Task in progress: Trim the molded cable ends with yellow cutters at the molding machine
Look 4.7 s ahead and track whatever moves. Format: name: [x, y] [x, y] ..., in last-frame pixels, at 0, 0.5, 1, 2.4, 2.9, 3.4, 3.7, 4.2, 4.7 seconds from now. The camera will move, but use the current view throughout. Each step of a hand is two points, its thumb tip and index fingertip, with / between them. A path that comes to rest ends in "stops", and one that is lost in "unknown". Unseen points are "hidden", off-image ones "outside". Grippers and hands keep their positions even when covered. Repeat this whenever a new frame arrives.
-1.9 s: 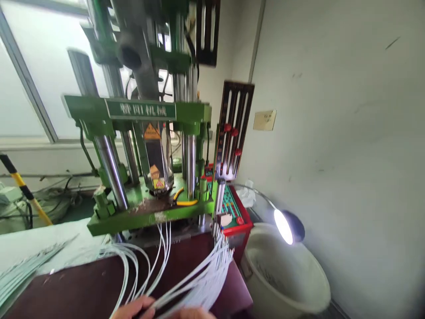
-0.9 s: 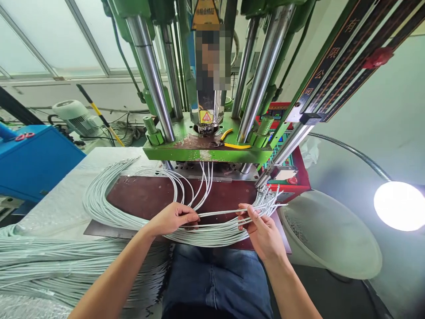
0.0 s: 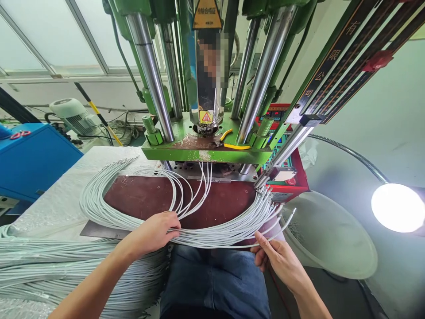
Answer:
large bundle of white cables: [186, 237] [186, 236] [185, 233] [195, 236] [179, 234] stops
four white cables with bare metal plugs: hidden hidden hidden hidden [264, 251] [255, 246] [253, 268] [231, 246] [237, 253]
metal plug holder bar: hidden hidden [220, 178] [220, 178] [220, 178] [220, 178] [220, 178] [231, 187] [245, 199]
left hand: [177, 232]/[178, 238] [174, 236]/[175, 243] [188, 230]/[181, 236] [210, 239]/[192, 246] unknown
right hand: [255, 233]/[254, 260] [245, 248]/[248, 267] [218, 269]/[220, 282] [260, 258]/[244, 214] [264, 222]/[245, 228] [252, 224]/[235, 231] [235, 240]/[222, 230] [212, 183]/[212, 181] [249, 211]/[245, 205]

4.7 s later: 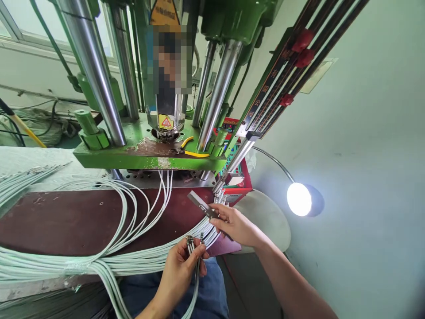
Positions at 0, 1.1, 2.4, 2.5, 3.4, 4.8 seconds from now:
four white cables with bare metal plugs: [197, 268] [205, 275] [207, 270] [207, 270] [206, 271] [203, 269]
metal plug holder bar: [205, 206] [199, 226] stops
left hand: [208, 244]/[203, 251] [217, 253]/[215, 263] [208, 244]/[207, 252] [205, 244]/[205, 255] [206, 243]/[204, 259] [201, 235]/[197, 256]
right hand: [208, 218]/[204, 212] [206, 232]/[195, 225] [211, 234]/[200, 229] [212, 235]/[200, 229] [211, 239]/[197, 229] [210, 235]/[198, 228]

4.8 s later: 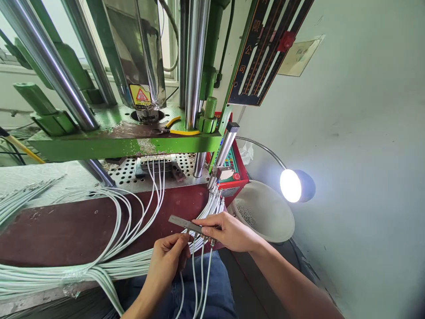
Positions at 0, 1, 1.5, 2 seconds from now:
four white cables with bare metal plugs: [198, 266] [196, 232] stops
four white cables with molded ends: [158, 186] [157, 181] [151, 180] [151, 184]
metal plug holder bar: [192, 227] [191, 211] stops
left hand: [191, 233]/[189, 253] [159, 168]/[163, 173] [159, 169]/[162, 171] [159, 183]/[163, 181]
right hand: [201, 231]/[191, 225] [189, 202]/[188, 202] unknown

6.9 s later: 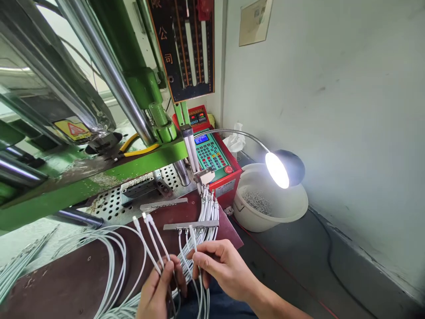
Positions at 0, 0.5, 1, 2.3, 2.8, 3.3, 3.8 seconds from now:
four white cables with molded ends: [161, 254] [152, 249] stops
left hand: [175, 261]/[179, 261] [171, 253]/[176, 251] [177, 254]/[180, 257] stops
right hand: [191, 255]/[189, 269] [178, 273]/[179, 288] [178, 267]/[182, 280] stops

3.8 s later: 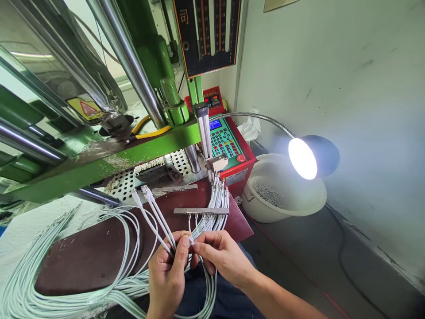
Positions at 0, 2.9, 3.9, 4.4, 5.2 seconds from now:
four white cables with molded ends: [163, 232] [44, 287] [73, 252] [46, 245] [159, 241]
right hand: [190, 249]/[194, 263] [215, 214]/[211, 203] [114, 267]/[127, 247] [71, 243]/[85, 239] [91, 197]/[79, 210]

